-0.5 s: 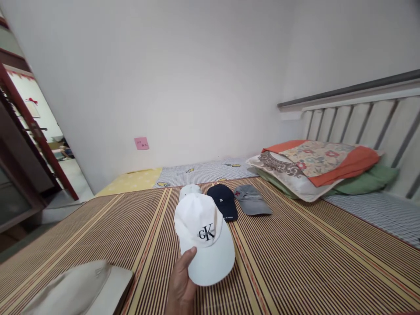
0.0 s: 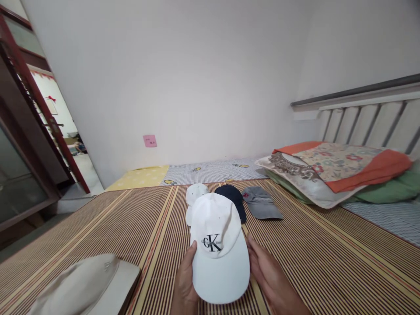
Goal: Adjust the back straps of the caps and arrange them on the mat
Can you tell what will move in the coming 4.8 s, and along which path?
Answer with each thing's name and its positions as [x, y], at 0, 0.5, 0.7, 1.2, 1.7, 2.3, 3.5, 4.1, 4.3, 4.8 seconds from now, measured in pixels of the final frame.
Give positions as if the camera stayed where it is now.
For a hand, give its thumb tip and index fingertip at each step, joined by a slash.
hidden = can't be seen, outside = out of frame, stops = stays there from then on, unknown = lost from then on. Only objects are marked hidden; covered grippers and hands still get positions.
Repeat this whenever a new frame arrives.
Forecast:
white CK baseball cap: [219, 247] [226, 249] [232, 253] [235, 259] [215, 258] [216, 254] [219, 269] stops
left hand: [199, 242]/[209, 232] [205, 245]/[217, 238] [209, 246]/[226, 244] [207, 242]/[229, 240] [192, 243]/[201, 230] [187, 245]/[186, 233] [192, 248]/[194, 253] [189, 249]/[193, 249] [189, 240]/[193, 244] [194, 241]/[199, 253]
right hand: [245, 233]/[231, 235] [244, 235]/[227, 237] [251, 236]/[231, 238] [257, 232]/[243, 228] [237, 259]/[226, 248] [239, 255]/[230, 243] [235, 248]/[233, 249] [236, 244]/[234, 243] [235, 246]/[233, 243] [232, 248]/[231, 245]

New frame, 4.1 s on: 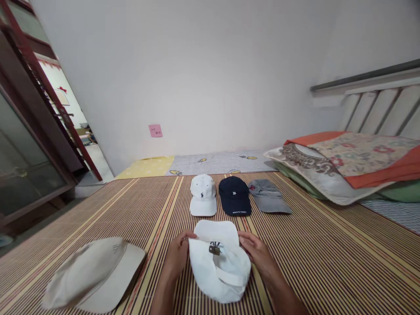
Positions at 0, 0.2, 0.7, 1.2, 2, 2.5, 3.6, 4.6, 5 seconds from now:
white CK baseball cap: [219, 261] [219, 261] [221, 262] [223, 265] [210, 254] [216, 256] [216, 250] stops
left hand: [192, 238]/[195, 238] [191, 230]/[195, 233] [196, 231]/[201, 243] [197, 230]/[201, 236] [235, 276]/[234, 269] [238, 280]/[242, 273] [233, 241]/[229, 243] [255, 260]/[251, 260] [250, 254]/[250, 255]
right hand: [239, 236]/[237, 234] [238, 238]/[236, 234] [234, 240]/[234, 236] [237, 240]/[241, 245] [228, 236]/[230, 244] [234, 231]/[236, 241] [239, 226]/[239, 234] [242, 225]/[243, 235] [242, 225]/[241, 233]

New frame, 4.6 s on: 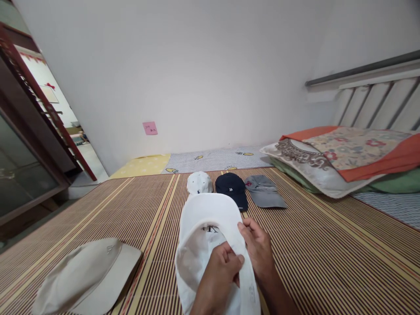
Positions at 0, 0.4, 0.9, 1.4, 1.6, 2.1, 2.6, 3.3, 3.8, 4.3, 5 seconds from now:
white CK baseball cap: [213, 249] [213, 250] [210, 250] [207, 252] [207, 253] [207, 253] [208, 254] [209, 257] [208, 257] [220, 254] [218, 261]
left hand: [251, 256]/[247, 256] [246, 251]/[246, 252] [237, 241]/[232, 236] [224, 231]/[216, 234] [225, 233]/[216, 234] [223, 234]/[215, 232] [220, 238]/[215, 235] [219, 237]/[213, 236] [219, 235]/[212, 235] [222, 233]/[220, 229] [170, 224]/[171, 226]
right hand: [238, 222]/[239, 231] [238, 222]/[237, 229] [236, 226]/[236, 233] [232, 227]/[233, 235] [232, 227]/[233, 236] [231, 228]/[231, 236] [232, 227]/[233, 235] [230, 230]/[231, 239] [230, 228]/[231, 238] [241, 223]/[242, 233] [239, 223]/[239, 233]

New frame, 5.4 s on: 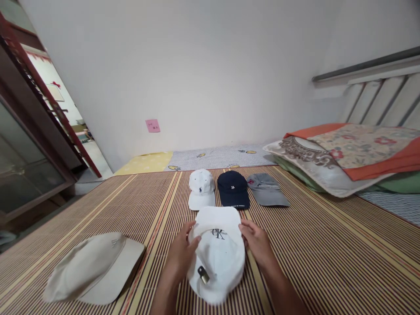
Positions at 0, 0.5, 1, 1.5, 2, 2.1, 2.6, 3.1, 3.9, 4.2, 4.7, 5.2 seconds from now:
white CK baseball cap: [217, 254] [219, 250] [217, 251] [218, 251] [223, 253] [223, 253] [224, 255] [225, 256] stops
left hand: [203, 235]/[198, 223] [205, 253]/[205, 247] [197, 261]/[205, 249] [199, 255]/[198, 251] [206, 244]/[201, 244] [207, 244]/[203, 243] [215, 241]/[210, 241] [212, 243]/[207, 252] [215, 244]/[213, 251] [218, 247]/[217, 248] [217, 247]/[215, 251] [218, 250]/[214, 253]
right hand: [238, 223]/[237, 223] [241, 221]/[238, 220] [225, 266]/[221, 257] [230, 265]/[224, 260] [228, 275]/[219, 267] [227, 274]/[220, 265] [221, 260]/[216, 243] [220, 260]/[214, 248] [220, 254]/[214, 241] [222, 256]/[212, 244] [228, 247]/[224, 235] [229, 245]/[224, 233]

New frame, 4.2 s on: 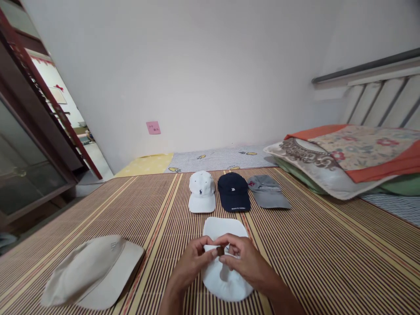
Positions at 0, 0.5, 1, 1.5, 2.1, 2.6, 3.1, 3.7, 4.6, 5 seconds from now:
white CK baseball cap: [226, 258] [228, 258] [229, 260] [234, 260] [234, 261] [234, 262] [235, 262] [235, 262] [236, 263] [237, 265]
left hand: [218, 251]/[217, 252] [217, 251]/[215, 255] [218, 254]/[214, 257] [213, 251]/[214, 257] [212, 254]/[216, 258] [212, 254]/[212, 259] [215, 254]/[213, 257] [213, 253]/[213, 257] [216, 256]/[215, 260] [218, 257]/[215, 262]
right hand: [223, 261]/[212, 248] [229, 251]/[225, 239] [230, 249]/[225, 236] [249, 226]/[243, 220] [228, 243]/[227, 250] [222, 251]/[226, 259] [223, 251]/[226, 256] [224, 256]/[227, 260] stops

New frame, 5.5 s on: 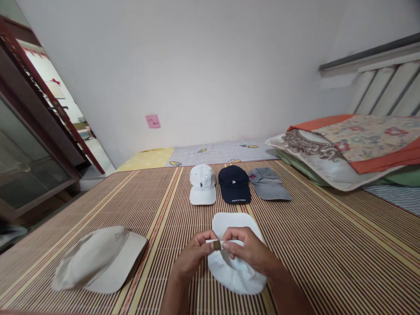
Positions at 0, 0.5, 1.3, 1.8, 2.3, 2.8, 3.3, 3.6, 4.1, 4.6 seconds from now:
left hand: [217, 244]/[215, 250] [217, 243]/[215, 249] [222, 254]/[218, 253] [224, 255]/[219, 256] [220, 254]/[218, 253] [221, 253]/[218, 252] [222, 253]/[219, 252] [222, 254]/[219, 252] [214, 230]/[219, 250] [198, 225]/[217, 241]
right hand: [221, 245]/[225, 250] [226, 246]/[231, 248] [228, 255]/[230, 257] [226, 247]/[228, 254] [244, 245]/[241, 252] [238, 249]/[243, 253] [233, 252]/[239, 257] [233, 250]/[239, 257] [240, 239]/[242, 248] [246, 251]/[246, 252]

